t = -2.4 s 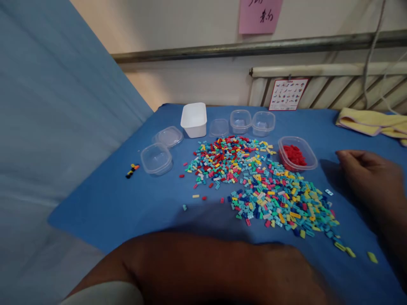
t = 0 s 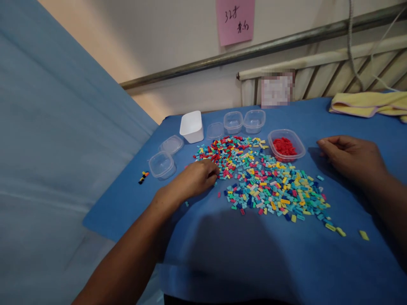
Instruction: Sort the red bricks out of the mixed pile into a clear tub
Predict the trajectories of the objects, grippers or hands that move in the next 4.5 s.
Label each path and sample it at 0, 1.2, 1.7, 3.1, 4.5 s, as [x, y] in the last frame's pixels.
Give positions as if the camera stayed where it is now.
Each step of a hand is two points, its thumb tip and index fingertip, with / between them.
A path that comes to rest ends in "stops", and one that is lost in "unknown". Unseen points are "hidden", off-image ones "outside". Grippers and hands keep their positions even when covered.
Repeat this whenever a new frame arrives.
left hand: [214, 177]/[218, 180] [242, 155]/[242, 159] [237, 163]/[239, 165] [242, 186]/[236, 162] [229, 179]/[225, 159]

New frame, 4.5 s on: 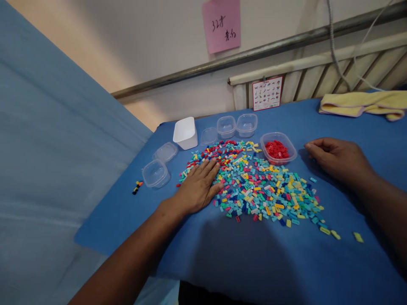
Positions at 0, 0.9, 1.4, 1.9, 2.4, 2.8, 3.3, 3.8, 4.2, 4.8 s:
pile of mixed colored bricks: [256, 181] [250, 179] [251, 180] [252, 179] [259, 191] stops
left hand: [224, 186]/[220, 165] [286, 210]/[265, 174] [322, 234]/[286, 181] [301, 220]/[274, 179] [231, 170]/[236, 169] [231, 175]/[237, 173] [232, 176]/[230, 176] [228, 174]/[227, 174] [229, 174]/[232, 173] [251, 164]/[255, 163]

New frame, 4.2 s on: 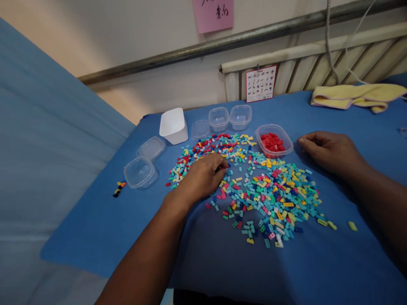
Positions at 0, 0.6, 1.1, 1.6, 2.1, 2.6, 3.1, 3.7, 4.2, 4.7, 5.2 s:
left hand: [223, 170]/[227, 169] [248, 159]/[251, 157] [222, 141]/[222, 141] [197, 167]/[200, 167] [203, 173]/[207, 173] [205, 176]/[212, 174] [208, 175]/[212, 170] [210, 177]/[212, 175] [210, 176]/[211, 176] [209, 174]/[210, 175] [206, 172]/[208, 173]

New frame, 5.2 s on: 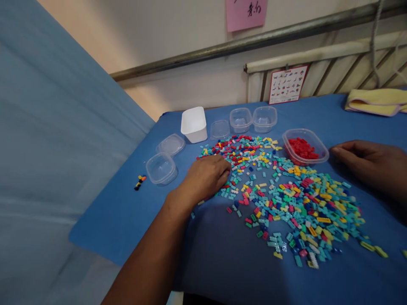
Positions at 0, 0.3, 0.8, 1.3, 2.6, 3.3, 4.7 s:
left hand: [227, 172]/[228, 173] [229, 173]/[228, 176] [223, 174]/[227, 175] [248, 166]/[252, 165] [230, 182]/[229, 186] [227, 182]/[233, 182] [221, 178]/[224, 179]
right hand: [333, 154]/[331, 155] [330, 150]/[329, 154] [327, 149]/[326, 154] [328, 145]/[322, 150] [326, 149]/[323, 154] [330, 151]/[326, 152] [333, 153]/[331, 155]

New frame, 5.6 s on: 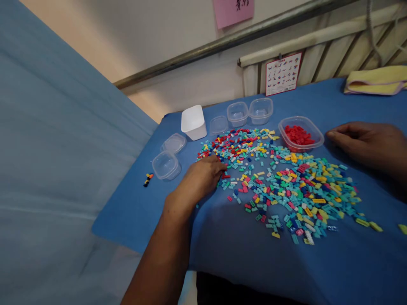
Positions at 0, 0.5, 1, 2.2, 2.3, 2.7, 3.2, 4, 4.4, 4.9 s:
small bunch of red bricks: [225, 176] [227, 177] [228, 177] hidden hidden [252, 160] [299, 119] hidden hidden hidden
left hand: [222, 172]/[227, 173] [227, 172]/[227, 176] [229, 174]/[230, 177] [225, 176]/[229, 179] [226, 174]/[230, 175] [255, 166]/[256, 163] [296, 115]/[301, 116] [277, 135]/[281, 137] [192, 182]/[197, 177] [204, 177]/[209, 178]

